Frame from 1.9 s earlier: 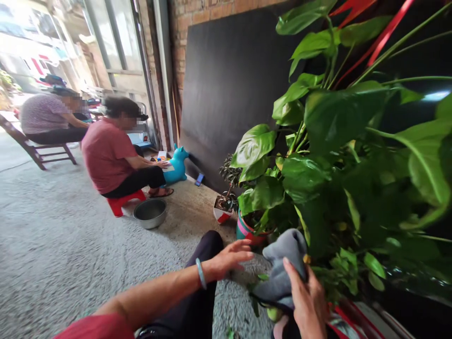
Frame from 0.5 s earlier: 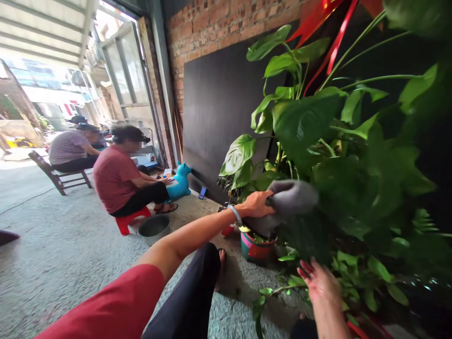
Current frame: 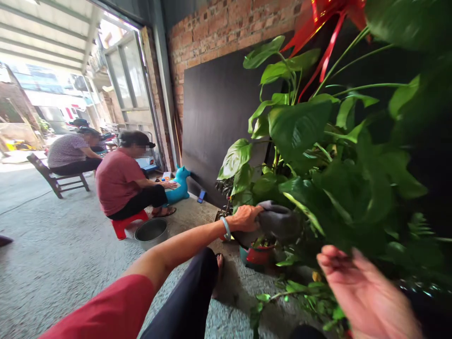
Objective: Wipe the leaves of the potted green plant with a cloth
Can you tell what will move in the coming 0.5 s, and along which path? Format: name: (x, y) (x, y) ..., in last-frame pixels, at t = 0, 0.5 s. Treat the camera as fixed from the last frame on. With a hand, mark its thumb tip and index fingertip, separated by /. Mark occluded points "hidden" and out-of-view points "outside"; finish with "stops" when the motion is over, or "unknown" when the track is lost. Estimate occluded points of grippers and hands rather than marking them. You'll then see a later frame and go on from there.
gray cloth: (277, 222) (290, 166)
left hand: (258, 226)/(263, 212) (267, 187)/(270, 167)
right hand: (341, 246)/(345, 249) (275, 256)/(281, 257)

